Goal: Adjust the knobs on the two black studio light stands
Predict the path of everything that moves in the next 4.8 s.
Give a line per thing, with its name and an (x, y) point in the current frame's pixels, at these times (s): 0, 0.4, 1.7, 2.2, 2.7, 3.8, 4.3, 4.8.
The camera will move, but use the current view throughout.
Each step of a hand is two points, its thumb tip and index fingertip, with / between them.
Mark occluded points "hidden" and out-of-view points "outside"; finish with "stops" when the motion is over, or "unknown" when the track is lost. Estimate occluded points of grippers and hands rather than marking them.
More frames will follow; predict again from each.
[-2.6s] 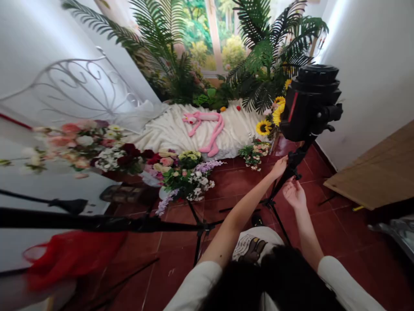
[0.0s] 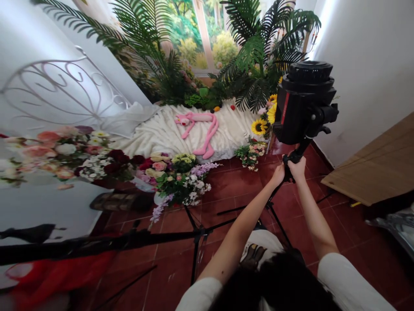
black light stand with red-striped studio light: (298, 153) (299, 152) (310, 132) (312, 134) (306, 139) (306, 129) stops
left hand: (285, 161)/(291, 170) (286, 162)/(293, 168) (284, 155)/(295, 166) (284, 152)/(293, 166) (284, 152)/(294, 168) (287, 144)/(296, 156) stops
right hand: (285, 157)/(289, 157) (288, 155)/(292, 154) (294, 129)/(301, 131) (300, 136)/(309, 129) (292, 186)/(290, 185) (293, 169)/(296, 169) (293, 166)/(296, 175) (295, 165)/(292, 173)

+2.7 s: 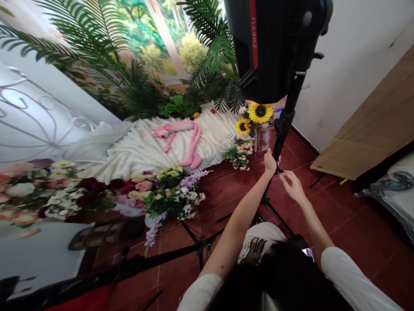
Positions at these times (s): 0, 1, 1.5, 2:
black light stand with red-striped studio light: (282, 130) (281, 122) stops
left hand: (267, 146)/(279, 159) (269, 137)/(279, 147) stops
right hand: (280, 176)/(278, 177) (279, 160)/(282, 160) (279, 157)/(283, 166) (280, 156)/(279, 165)

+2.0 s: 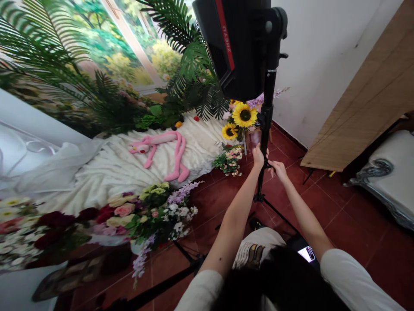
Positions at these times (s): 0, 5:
black light stand with round reflector lamp: (152, 292) outside
black light stand with red-striped studio light: (265, 125) (237, 218)
left hand: (258, 141)/(267, 152) outside/(84, 308)
right hand: (269, 160)/(269, 169) outside

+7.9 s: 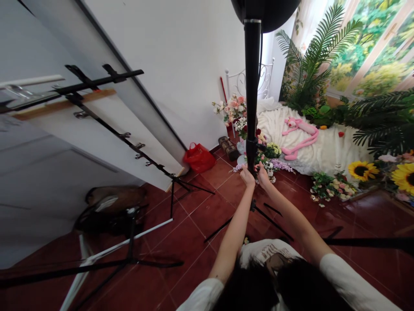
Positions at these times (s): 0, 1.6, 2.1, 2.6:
black light stand with round reflector lamp: (252, 134) hidden (252, 143) (252, 143)
right hand: (261, 160)/(256, 168) (288, 185)/(288, 183) (341, 225)/(347, 224) (386, 259)/(396, 262)

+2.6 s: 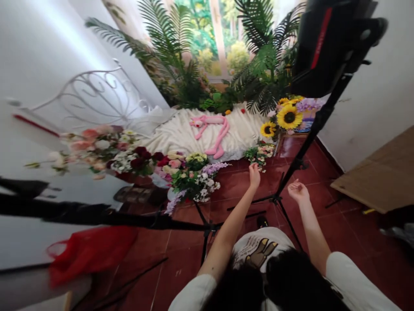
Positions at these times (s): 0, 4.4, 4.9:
black light stand with red-striped studio light: (317, 127) (312, 133) (304, 147)
right hand: (295, 183)/(299, 180) (302, 134)/(317, 117) (296, 150)/(310, 138)

